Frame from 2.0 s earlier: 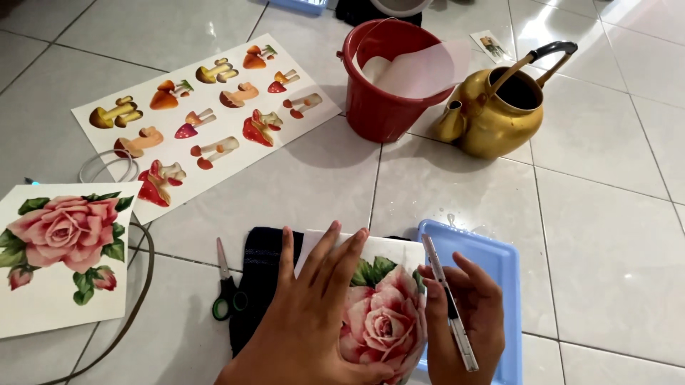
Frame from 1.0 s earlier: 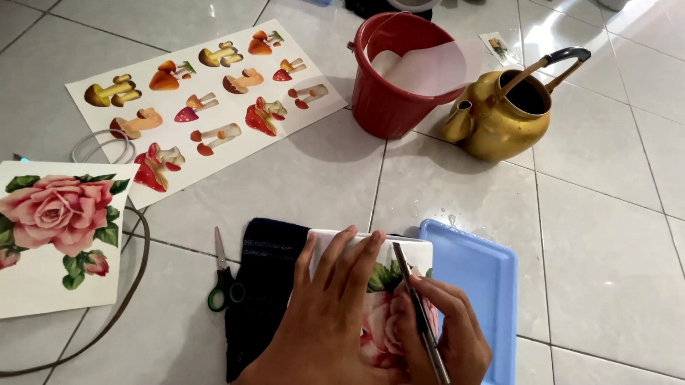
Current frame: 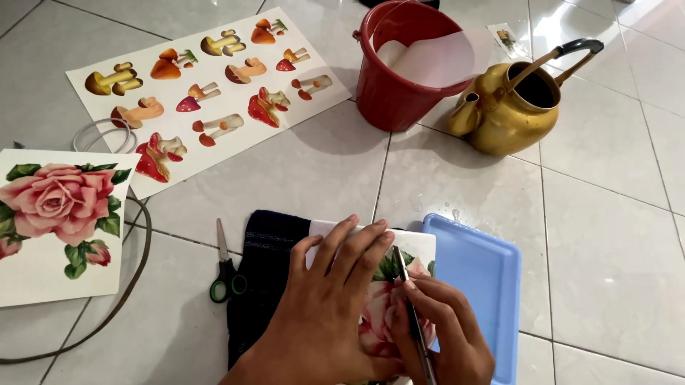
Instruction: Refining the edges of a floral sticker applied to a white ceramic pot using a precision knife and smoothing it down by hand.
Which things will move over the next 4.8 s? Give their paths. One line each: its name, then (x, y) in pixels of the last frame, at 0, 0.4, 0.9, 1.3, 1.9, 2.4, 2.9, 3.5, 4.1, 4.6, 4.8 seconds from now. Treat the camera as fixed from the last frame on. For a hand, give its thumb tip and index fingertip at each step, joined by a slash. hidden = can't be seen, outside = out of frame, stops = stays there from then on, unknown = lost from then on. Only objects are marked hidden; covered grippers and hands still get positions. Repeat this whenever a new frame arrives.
silver precision knife: (415, 317) (418, 317) (468, 280) (460, 264) (460, 264) (458, 266) (459, 273) (462, 276) (462, 276) (466, 284) (466, 284)
left hand: (405, 357)/(389, 236) (405, 362)/(387, 234) (408, 364)/(382, 233) (407, 365)/(382, 233) (406, 359)/(380, 233) (404, 364)/(380, 233) (406, 363)/(379, 232) (400, 362)/(379, 232) (398, 363)/(379, 233) (396, 365)/(380, 233) (391, 365)/(379, 230)
right hand: (396, 308)/(406, 291) (402, 312)/(419, 291) (447, 279)/(450, 262) (450, 267)/(446, 259) (446, 265)/(442, 258) (451, 268)/(447, 259) (459, 273)/(450, 266) (461, 276)/(456, 269) (465, 276)/(456, 269) (468, 283)/(457, 276) (466, 283)/(458, 276)

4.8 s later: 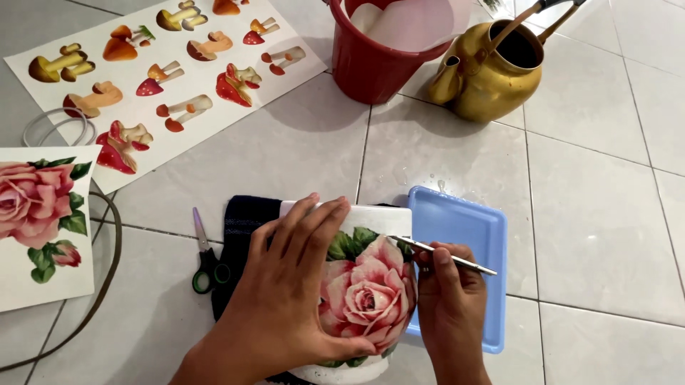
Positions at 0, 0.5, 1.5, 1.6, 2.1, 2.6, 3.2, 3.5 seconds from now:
silver precision knife: (442, 255) (441, 255) (444, 240) (442, 239) (441, 237) (457, 232) (470, 233) (473, 233)
left hand: (369, 342)/(346, 206) (365, 342)/(341, 201) (389, 351)/(369, 224) (388, 356)/(378, 229) (389, 333)/(380, 245) (324, 231)/(320, 203) (304, 212)/(309, 201) (302, 214)/(300, 207)
right hand: (442, 254)/(434, 248) (441, 256)/(434, 249) (435, 241)/(432, 230) (435, 240)/(431, 228) (445, 241)/(434, 225) (463, 233)/(448, 220) (476, 233)/(461, 222) (478, 232)/(463, 223)

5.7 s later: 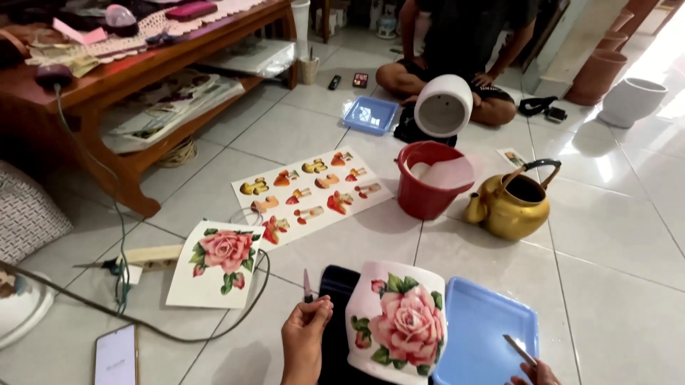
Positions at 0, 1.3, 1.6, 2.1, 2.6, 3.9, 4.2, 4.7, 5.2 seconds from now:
white ceramic pot with rose decal: (396, 322) (396, 322) (396, 322) (396, 322) (396, 322) (394, 337) (403, 351) (399, 342) (373, 313)
silver precision knife: hidden hidden hidden (559, 352) (558, 350) (530, 340) (485, 379) (464, 339) (533, 348)
left hand: (326, 309)/(324, 310) (346, 273)/(342, 253) (353, 276)/(350, 272) (348, 274)/(348, 272) (367, 262)/(368, 257) (337, 306)/(355, 305) (344, 300)/(356, 297) (354, 311)/(354, 296) (358, 288)/(352, 245)

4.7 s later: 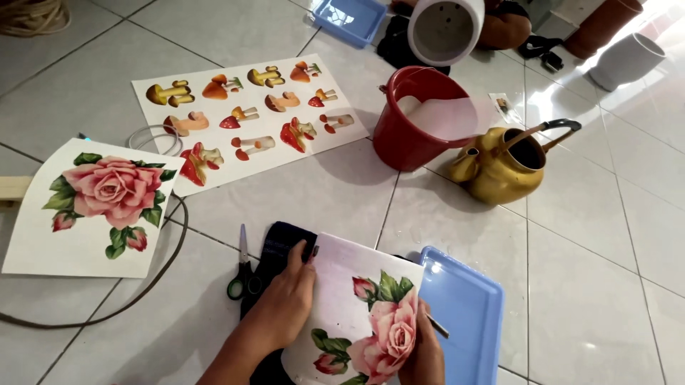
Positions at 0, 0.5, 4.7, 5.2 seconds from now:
white ceramic pot with rose decal: (356, 315) outside (341, 232) (353, 250)
silver precision knife: (433, 322) (530, 363) hidden hidden
left hand: (309, 288)/(310, 266) (329, 284)/(331, 218) (325, 234)/(330, 229) unknown
right hand: (422, 307)/(401, 295) (531, 353)/(514, 332) unknown

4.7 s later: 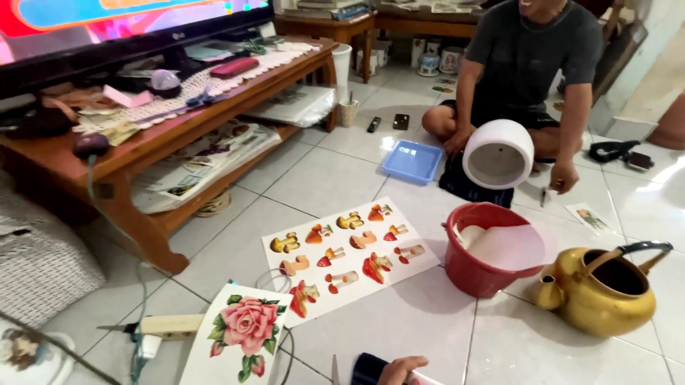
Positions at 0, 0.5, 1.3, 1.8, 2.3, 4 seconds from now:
white ceramic pot with rose decal: (426, 381) outside outside outside outside hidden

